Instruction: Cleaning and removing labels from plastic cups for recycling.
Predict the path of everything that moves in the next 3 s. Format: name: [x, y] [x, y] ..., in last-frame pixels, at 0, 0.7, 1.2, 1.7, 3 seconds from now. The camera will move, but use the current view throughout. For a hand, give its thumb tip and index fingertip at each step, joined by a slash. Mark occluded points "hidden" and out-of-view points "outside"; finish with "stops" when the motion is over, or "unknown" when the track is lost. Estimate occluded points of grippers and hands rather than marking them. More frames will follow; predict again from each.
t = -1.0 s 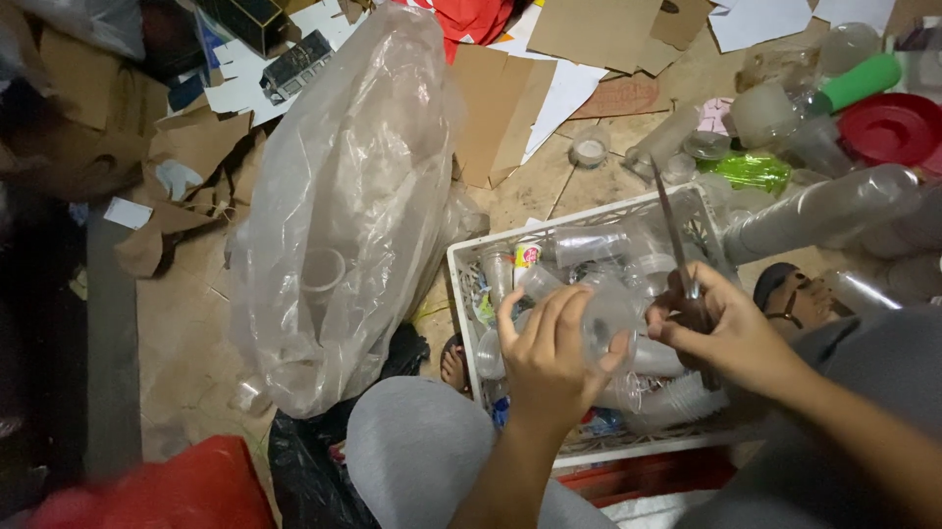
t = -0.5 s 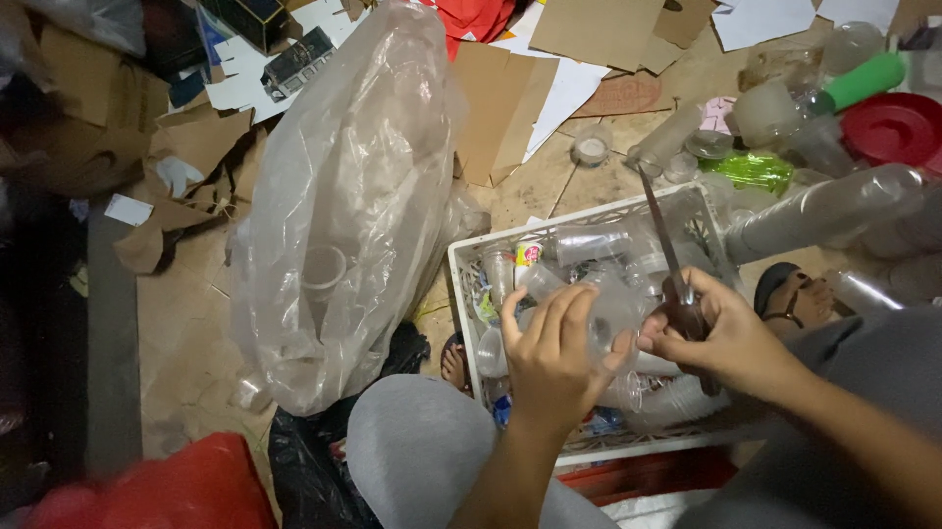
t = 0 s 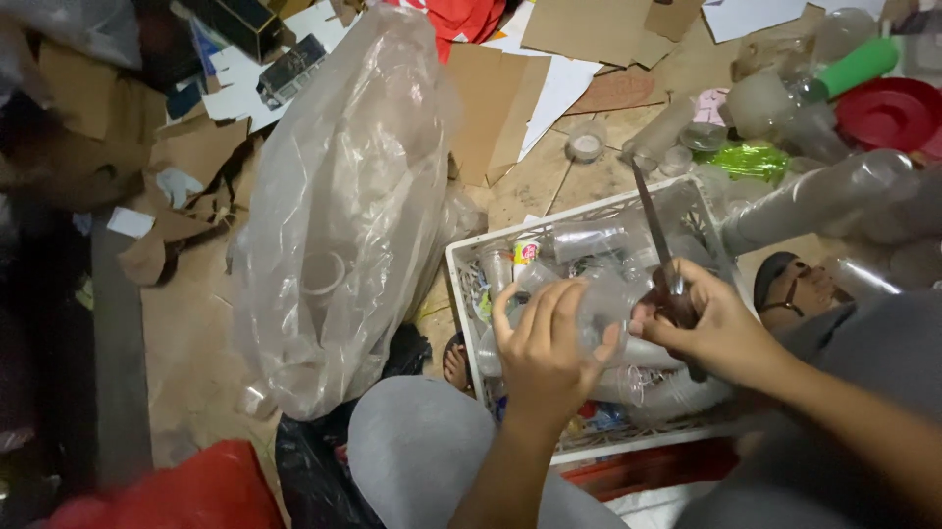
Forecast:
knife with dark handle: [664, 262] [655, 267] outside [849, 113] [656, 265]
clear plastic cup: [603, 313] [596, 315] [777, 133] [805, 127] [916, 148]
clear plastic cup: hidden hidden [566, 374] [566, 374] [540, 351]
left hand: [615, 317]/[583, 284] [604, 352]/[536, 281] [564, 325]/[520, 283] [548, 332]/[529, 294] [529, 346]/[497, 306]
right hand: [632, 326]/[650, 307] [633, 298]/[632, 320] [834, 159]/[854, 128] [858, 178]/[892, 162] [657, 297]/[655, 289]

